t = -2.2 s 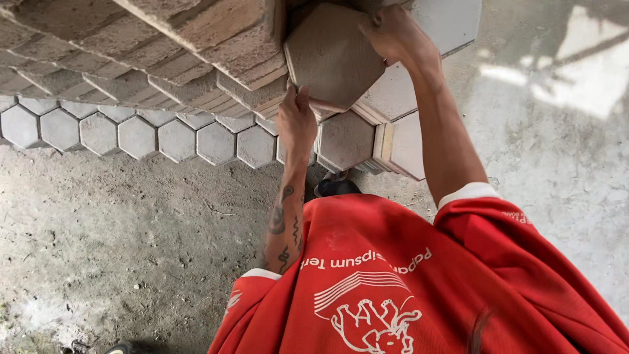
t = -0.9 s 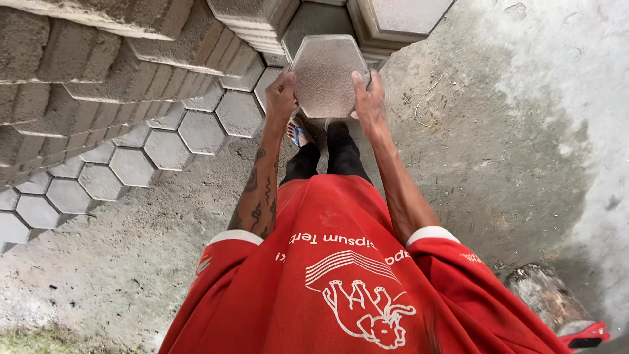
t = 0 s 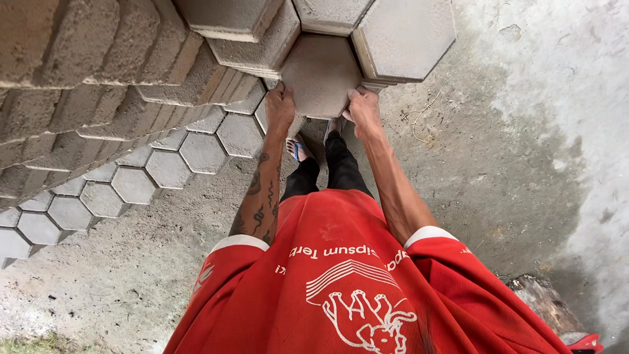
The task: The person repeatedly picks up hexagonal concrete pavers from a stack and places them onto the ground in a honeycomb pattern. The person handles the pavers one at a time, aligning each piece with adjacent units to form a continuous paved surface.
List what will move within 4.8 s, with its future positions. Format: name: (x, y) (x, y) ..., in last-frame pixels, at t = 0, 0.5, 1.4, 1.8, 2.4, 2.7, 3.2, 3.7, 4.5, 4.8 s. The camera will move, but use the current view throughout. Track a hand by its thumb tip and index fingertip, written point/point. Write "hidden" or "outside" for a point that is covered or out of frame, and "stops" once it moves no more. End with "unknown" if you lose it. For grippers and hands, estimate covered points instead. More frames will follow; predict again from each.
hexagonal concrete paver: (320, 75) (319, 71) (316, 94) (316, 94) (316, 94) (316, 94) (316, 94) hidden hidden hidden
hexagonal concrete paver: (222, 12) (222, 12) outside (250, 8) (290, 70) (338, 120) (340, 114) (332, 86) (326, 75) (312, 102)
left hand: (294, 90)/(292, 81) (288, 86)/(284, 80) (193, 86)/(209, 70) (220, 57)/(222, 51) (253, 103)/(229, 79) (301, 140)/(293, 119) (311, 115)/(299, 99) (302, 101)/(299, 98) (287, 86)/(279, 81) (288, 146)/(288, 141)
right hand: (352, 93)/(348, 94) (349, 86)/(345, 92) (273, 34)/(287, 63) outside (332, 59)/(332, 37) (384, 130)/(383, 111) (375, 119)/(380, 103) (364, 107)/(360, 109) (361, 97)/(357, 109) (361, 139)/(367, 124)

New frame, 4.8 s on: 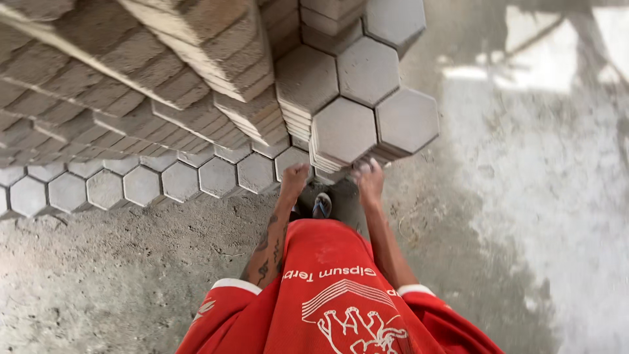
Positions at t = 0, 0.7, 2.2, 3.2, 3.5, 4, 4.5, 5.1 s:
hexagonal concrete paver: hidden outside outside (120, 31) (213, 127) (267, 171) (283, 153) (291, 144)
left hand: (306, 165)/(305, 166) (112, 42)/(90, 6) outside (73, 50)/(55, 14) (179, 135)/(181, 118) (250, 168)/(251, 160) (269, 156)/(267, 146) (273, 148)/(271, 151)
right hand: (363, 164)/(369, 160) (230, 24)/(249, 12) outside (166, 43)/(186, 2) (229, 150)/(250, 136) (277, 177)/(289, 182) (290, 160)/(303, 160) (299, 159)/(293, 161)

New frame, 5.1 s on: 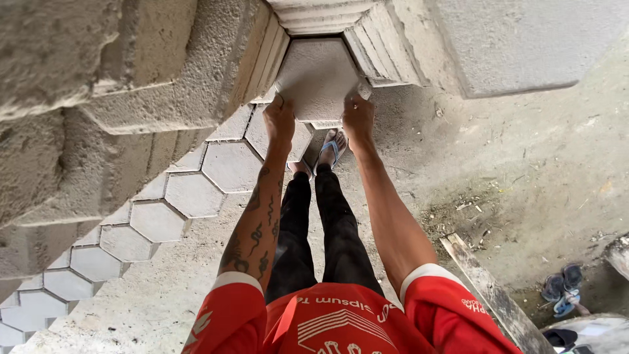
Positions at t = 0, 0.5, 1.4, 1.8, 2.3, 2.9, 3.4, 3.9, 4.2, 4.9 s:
hexagonal concrete paver: (319, 79) (316, 79) (316, 61) stops
hexagonal concrete paver: hidden hidden hidden hidden hidden hidden hidden hidden (360, 288) (327, 98)
left hand: (289, 104)/(290, 112) (288, 106)/(293, 114) outside unknown
right hand: (347, 98)/(336, 107) (350, 107)/(349, 116) unknown

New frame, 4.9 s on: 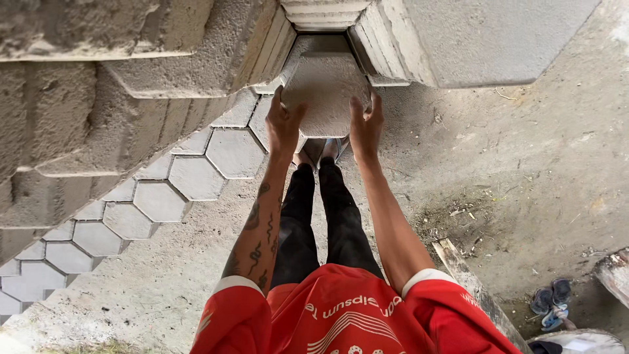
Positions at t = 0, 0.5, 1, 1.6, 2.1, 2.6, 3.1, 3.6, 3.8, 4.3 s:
hexagonal concrete paver: (325, 94) (321, 79) (319, 76) (319, 70) (322, 71) (324, 62) stops
left hand: (304, 105)/(282, 91) (292, 98)/(292, 109) (286, 97)/(290, 103) (287, 101)/(296, 113) (289, 107)/(281, 98) (125, 290)/(151, 225) unknown
right hand: (354, 96)/(369, 85) (349, 91)/(352, 81) (353, 92)/(348, 105) (356, 91)/(349, 105) (346, 95)/(347, 97) (248, 257)/(309, 189) unknown

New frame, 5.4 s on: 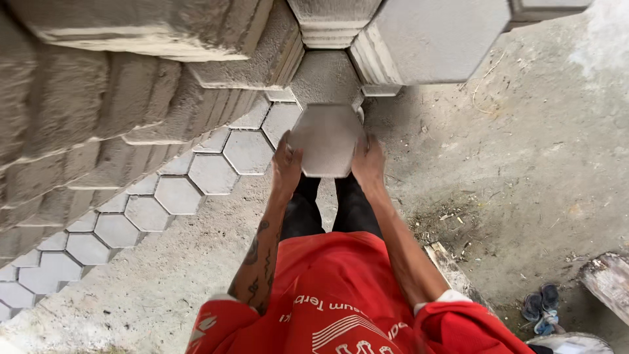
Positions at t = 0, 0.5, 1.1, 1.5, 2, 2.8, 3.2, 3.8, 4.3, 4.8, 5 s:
hexagonal concrete paver: (327, 140) (325, 87) (326, 83) (324, 88) (281, 150) stops
hexagonal concrete paver: hidden hidden hidden hidden outside (108, 1) (157, 24) (283, 187) (342, 151) (330, 111) (330, 112)
left hand: (297, 150)/(288, 130) (299, 108)/(288, 97) (296, 98)/(300, 109) (291, 108)/(291, 104) (165, 154)/(164, 123) (10, 170)/(21, 114) (91, 128)/(132, 149) (202, 253)/(190, 202) (298, 161)/(295, 143) (293, 119)/(291, 103) (299, 129)/(307, 128)
right hand: (360, 136)/(365, 130) (353, 86)/(364, 83) (359, 95)/(354, 100) (349, 101)/(362, 104) (269, 30)/(280, 11) unknown

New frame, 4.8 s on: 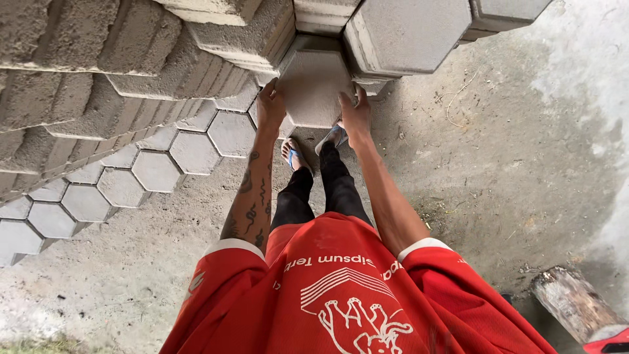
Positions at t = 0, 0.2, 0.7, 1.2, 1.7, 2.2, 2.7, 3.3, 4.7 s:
hexagonal concrete paver: (314, 88) (314, 89) (314, 70) (311, 68) (310, 74) stops
left hand: (279, 92)/(278, 79) (283, 103)/(291, 104) (281, 80)/(289, 87) (277, 83)/(283, 82) (264, 108)/(264, 103) (172, 51)/(167, 31) (135, 12)/outside (160, 11)/(124, 52) (102, 34)/(123, 11)
right hand: (343, 92)/(356, 83) (343, 98)/(345, 104) (344, 85)/(337, 94) (341, 80)/(338, 90) (331, 119)/(335, 114) outside outside outside outside/(194, 1)

